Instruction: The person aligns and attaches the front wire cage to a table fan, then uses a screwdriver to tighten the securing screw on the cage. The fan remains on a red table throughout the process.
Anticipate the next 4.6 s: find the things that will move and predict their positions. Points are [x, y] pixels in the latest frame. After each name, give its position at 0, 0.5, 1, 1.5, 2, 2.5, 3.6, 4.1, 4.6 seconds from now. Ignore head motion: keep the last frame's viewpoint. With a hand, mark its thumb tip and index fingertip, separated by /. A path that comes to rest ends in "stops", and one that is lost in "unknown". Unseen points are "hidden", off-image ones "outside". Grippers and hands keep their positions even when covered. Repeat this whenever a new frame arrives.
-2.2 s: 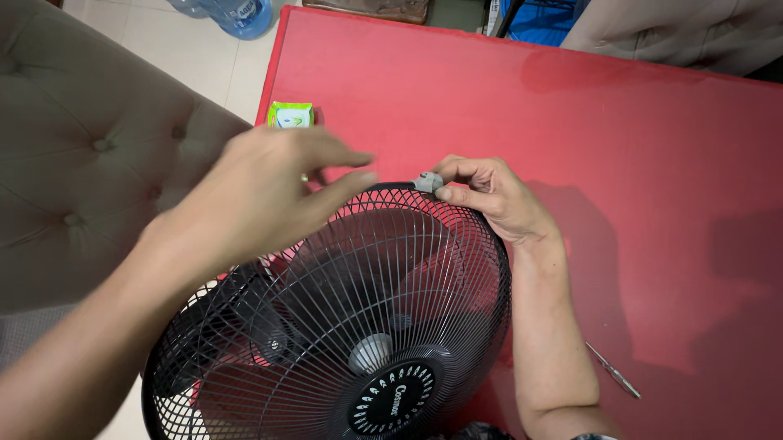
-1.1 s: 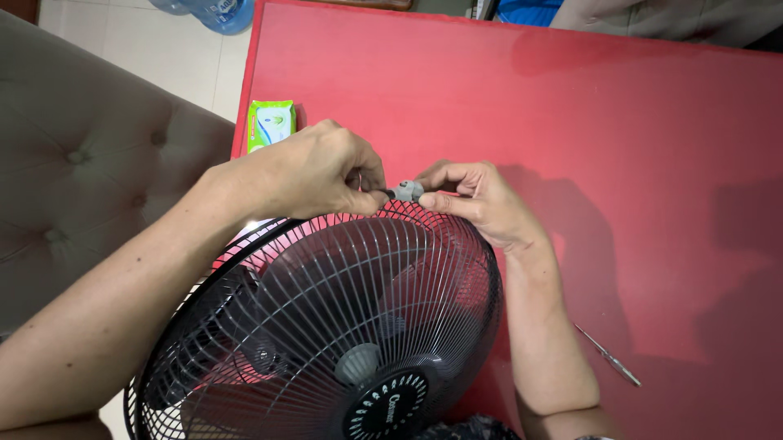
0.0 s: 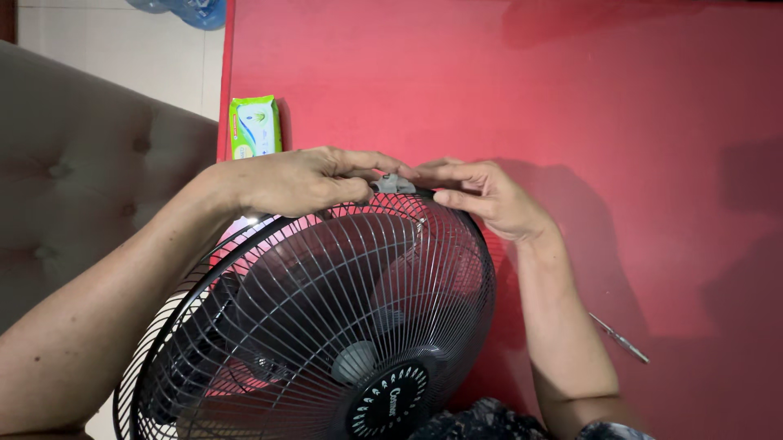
black table fan with wire cage: [312, 324] [315, 313] [312, 313] [317, 306] [318, 305] [315, 303] [312, 311] stops
left hand: [362, 195]/[399, 177] [367, 188]/[404, 167] [375, 193]/[393, 181] [380, 190]/[400, 178] [377, 209]/[395, 186] [362, 213]/[386, 191] [381, 215]/[396, 198] [377, 218]/[390, 197] [375, 221]/[393, 200]
right hand: [444, 201]/[423, 183] [480, 233]/[466, 216] [473, 237]/[462, 227] [477, 259]/[476, 236] [466, 272]/[479, 239] [471, 276]/[483, 248] [473, 254]/[467, 248] [470, 256]/[467, 254] [487, 265]/[473, 251]

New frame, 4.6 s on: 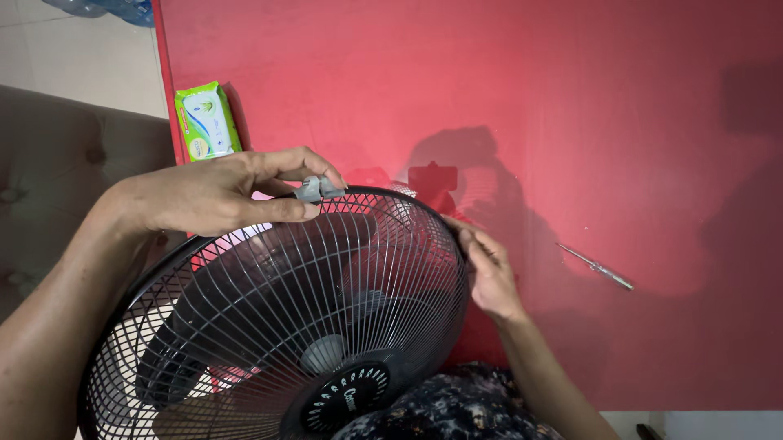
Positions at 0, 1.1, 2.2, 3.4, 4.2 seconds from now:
black table fan with wire cage: [276, 318] [276, 336] [253, 323] [268, 316] [269, 317]
screwdriver with clear handle: [596, 266] [596, 266] [516, 170] [400, 182] [385, 188]
left hand: [315, 218]/[339, 188] [314, 224]/[346, 185] [299, 217]/[338, 190] [319, 223]/[338, 212] [325, 225]/[345, 217]
right hand: [464, 234]/[449, 221] [513, 256]/[504, 245] [521, 193]/[523, 177] [427, 199]/[411, 187] [416, 203]/[398, 191]

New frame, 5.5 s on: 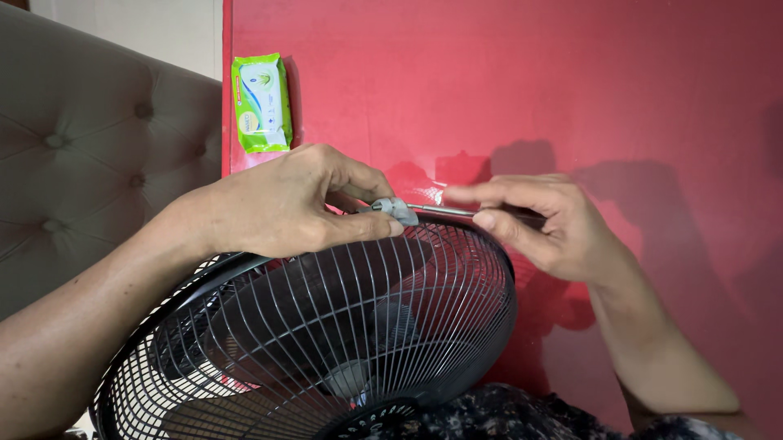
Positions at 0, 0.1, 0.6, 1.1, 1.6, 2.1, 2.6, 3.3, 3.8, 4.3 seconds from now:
black table fan with wire cage: [311, 332] [312, 332] [311, 332] [311, 334] [312, 335] [314, 333] [308, 330] [332, 324] stops
right hand: [481, 221]/[459, 195] [475, 229]/[454, 212] [474, 218]/[459, 199] [464, 212]/[465, 179] [479, 217]/[466, 199] [476, 214]/[464, 195] [477, 238]/[459, 194] [473, 229]/[456, 211] [481, 214]/[458, 197] [473, 225]/[459, 206]

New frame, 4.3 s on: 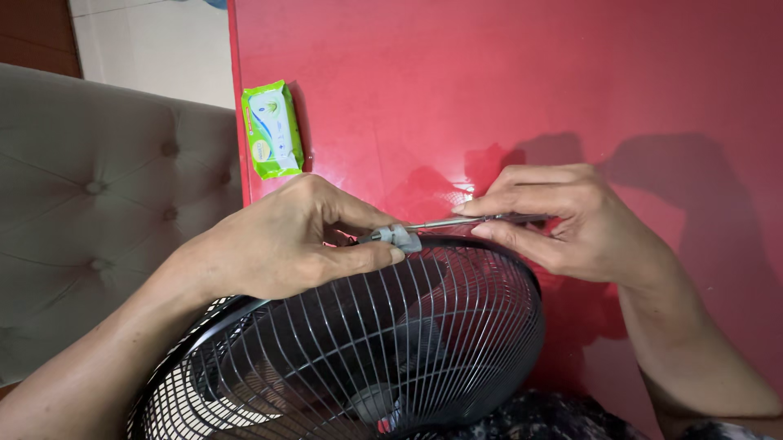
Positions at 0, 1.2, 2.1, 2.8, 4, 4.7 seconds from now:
black table fan with wire cage: [343, 345] [344, 353] [339, 356] [354, 347] [310, 386] [303, 381]
screwdriver with clear handle: [480, 219] [470, 232] [468, 237] [457, 210] [401, 213] [411, 196]
left hand: [391, 262]/[410, 241] [386, 276]/[407, 256] [383, 276]/[409, 247] [355, 287]/[379, 256] [339, 257]/[340, 192] [208, 337]/[197, 296]
right hand: [484, 233]/[467, 215] [476, 226]/[475, 215] [476, 238]/[460, 250] [464, 223]/[448, 197] [382, 236]/[381, 210] [392, 221]/[389, 198]

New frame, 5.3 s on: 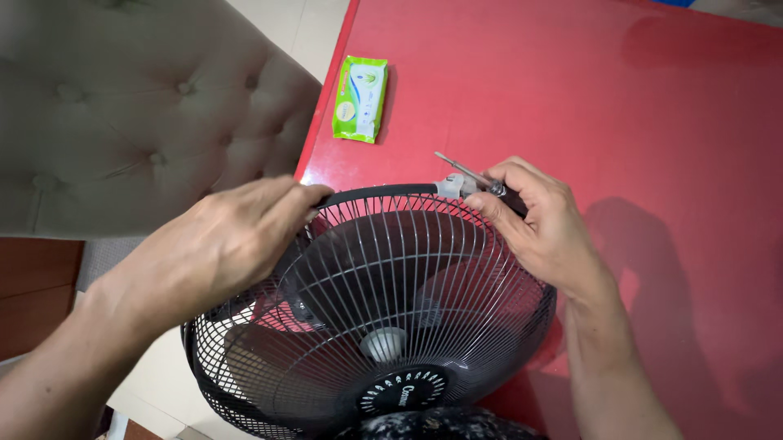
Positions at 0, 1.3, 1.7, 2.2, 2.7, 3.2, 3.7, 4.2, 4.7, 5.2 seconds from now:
black table fan with wire cage: [369, 312] [378, 318] [373, 325] [371, 318] [371, 331] [372, 327] [375, 323] [381, 329] [380, 326] [413, 293]
screwdriver with clear handle: [487, 183] [517, 174] [520, 172] [508, 167] [517, 189] [523, 186] [512, 173] [508, 174] [505, 175] [517, 166]
left hand: [295, 231]/[317, 189] [253, 274]/[250, 247] [241, 284]/[241, 259] [227, 271]/[242, 227] [236, 282]/[247, 251] [240, 274]/[256, 241] [307, 225]/[309, 194] [337, 211]/[303, 208] [461, 219]/[463, 123] [442, 200]/[464, 169]
right hand: [469, 199]/[480, 192] [496, 185]/[504, 185] [502, 185]/[508, 178] [494, 180]/[490, 176] [494, 203]/[501, 204] [503, 202]/[498, 176] [492, 188]/[486, 168] [485, 191]/[480, 170] [484, 195]/[483, 170] [527, 185]/[516, 169]

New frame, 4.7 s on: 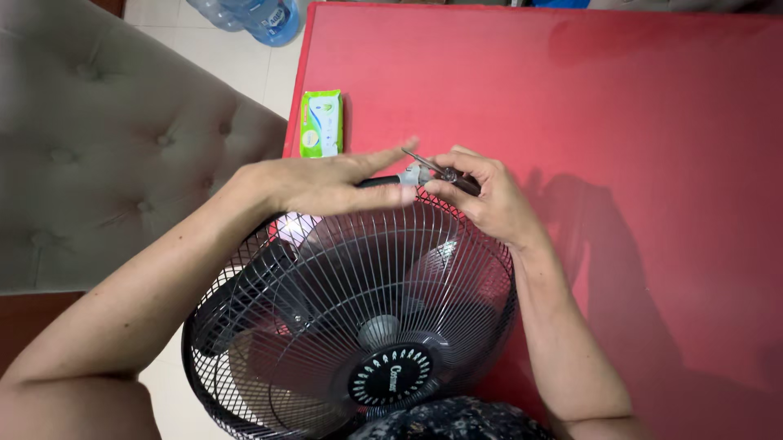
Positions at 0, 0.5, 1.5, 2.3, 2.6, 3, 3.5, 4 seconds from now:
black table fan with wire cage: [352, 312] [372, 272] [373, 254] [368, 262] stops
screwdriver with clear handle: [443, 172] [456, 166] [470, 193] [476, 205] [473, 199] [478, 204] [475, 209] [470, 201]
left hand: [399, 203]/[402, 137] [386, 193]/[408, 172] [383, 203]/[404, 193] [381, 209]/[397, 202] [387, 205]/[406, 199] stops
right hand: [428, 190]/[426, 172] [467, 181]/[457, 169] [468, 201]/[464, 189] [473, 223]/[471, 204] [472, 209]/[464, 191] [475, 215]/[481, 202] [466, 233]/[480, 196] [471, 208]/[471, 205]

